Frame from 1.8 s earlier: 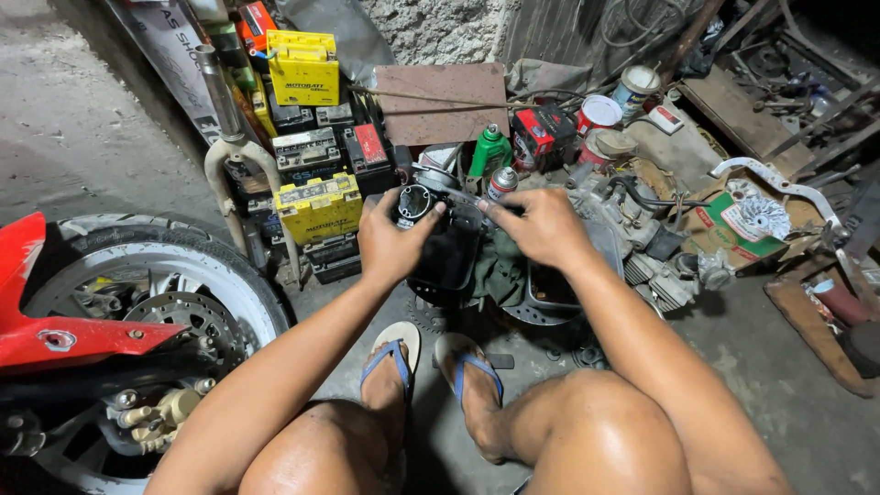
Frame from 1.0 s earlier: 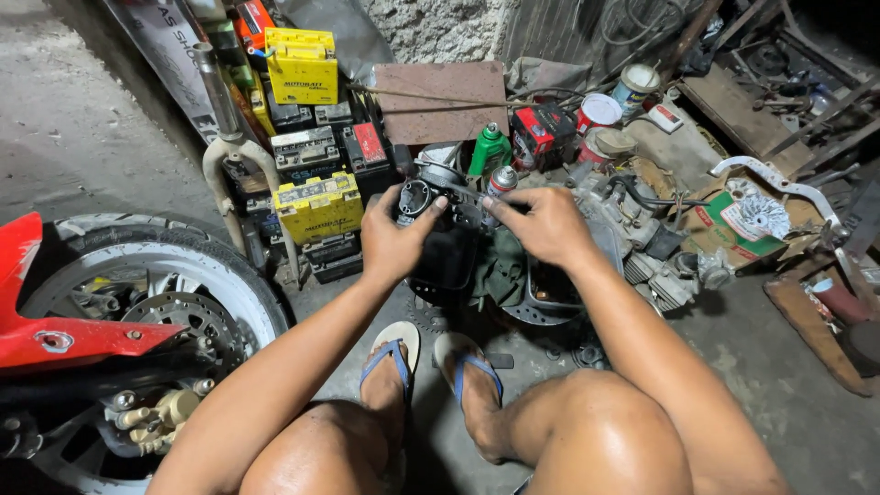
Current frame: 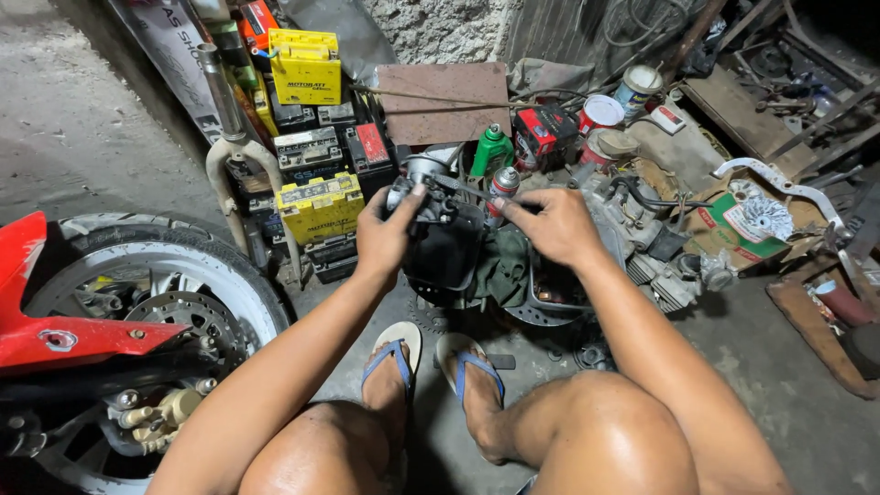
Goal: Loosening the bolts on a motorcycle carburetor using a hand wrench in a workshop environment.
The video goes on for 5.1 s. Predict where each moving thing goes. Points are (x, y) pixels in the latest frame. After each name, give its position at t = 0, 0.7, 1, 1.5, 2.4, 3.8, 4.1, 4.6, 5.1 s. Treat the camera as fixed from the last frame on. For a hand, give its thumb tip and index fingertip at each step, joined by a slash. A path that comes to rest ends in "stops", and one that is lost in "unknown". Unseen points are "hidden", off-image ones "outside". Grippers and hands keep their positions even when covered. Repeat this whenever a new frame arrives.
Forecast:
right hand: (502, 204)/(504, 207) (503, 205)/(505, 207) (505, 206)/(508, 207) (506, 209)/(509, 207) (517, 216)/(525, 206) (510, 204)/(516, 203) stops

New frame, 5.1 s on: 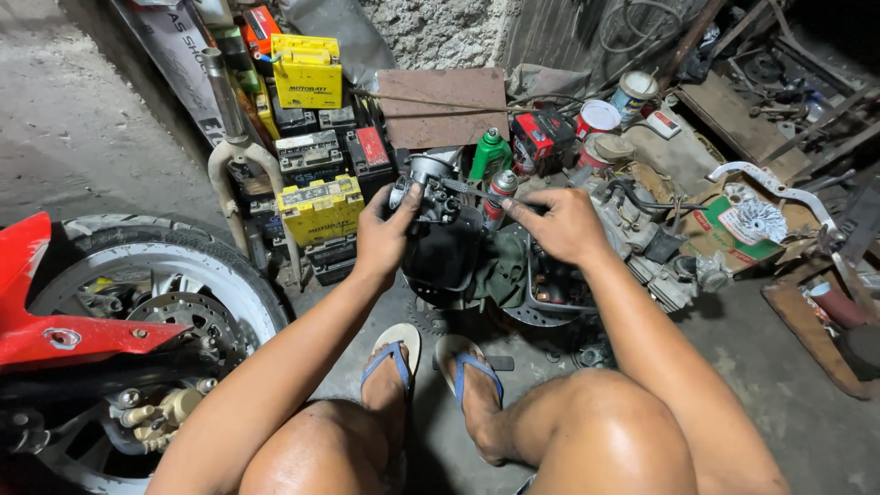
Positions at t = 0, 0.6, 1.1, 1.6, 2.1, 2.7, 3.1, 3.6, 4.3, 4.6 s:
left hand: (412, 185)/(405, 186) (425, 188)/(414, 188) (419, 187)/(410, 188) (422, 193)/(413, 193) (421, 187)/(413, 189) (423, 192)/(413, 193) (424, 193)/(412, 193) (423, 189)/(412, 191) (430, 194)/(417, 196) (431, 193)/(419, 193)

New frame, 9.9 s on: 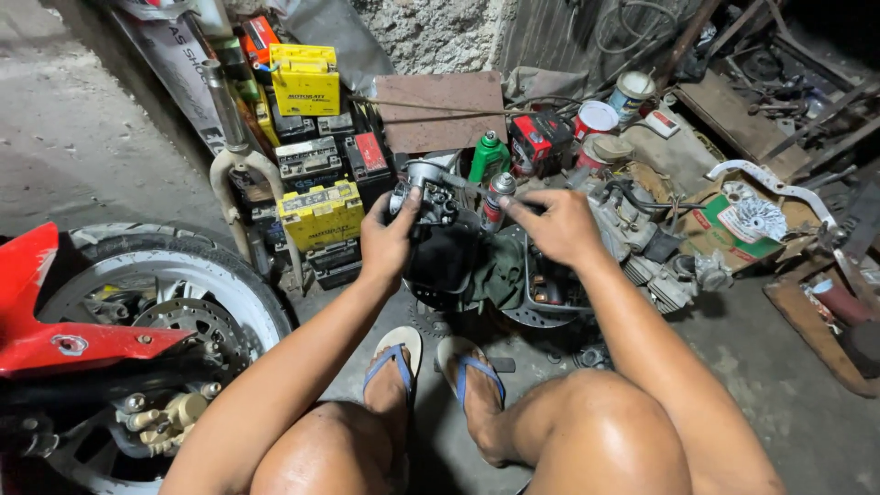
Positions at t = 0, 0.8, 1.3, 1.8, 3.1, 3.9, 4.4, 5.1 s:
silver motorcycle carburetor: (424, 197) (426, 202) (432, 204) (436, 197) (452, 237) (461, 223) (454, 243) (437, 226)
flat metal hand wrench with dark handle: (491, 194) (491, 191) (485, 192) (491, 194) (509, 247) (505, 226) (508, 247) (495, 233)
left hand: (417, 189)/(406, 193) (427, 194)/(415, 196) (448, 209)/(421, 200) (450, 208)/(417, 197) (470, 248)/(437, 230) (482, 239)/(449, 212) (475, 263)/(443, 231) (456, 235)/(429, 227)
right hand: (512, 206)/(515, 204) (515, 203)/(516, 203) (505, 202)/(505, 200) (517, 206)/(521, 204) (534, 259)/(535, 254) (525, 241)/(522, 234) (531, 256)/(525, 249) (519, 244)/(515, 236)

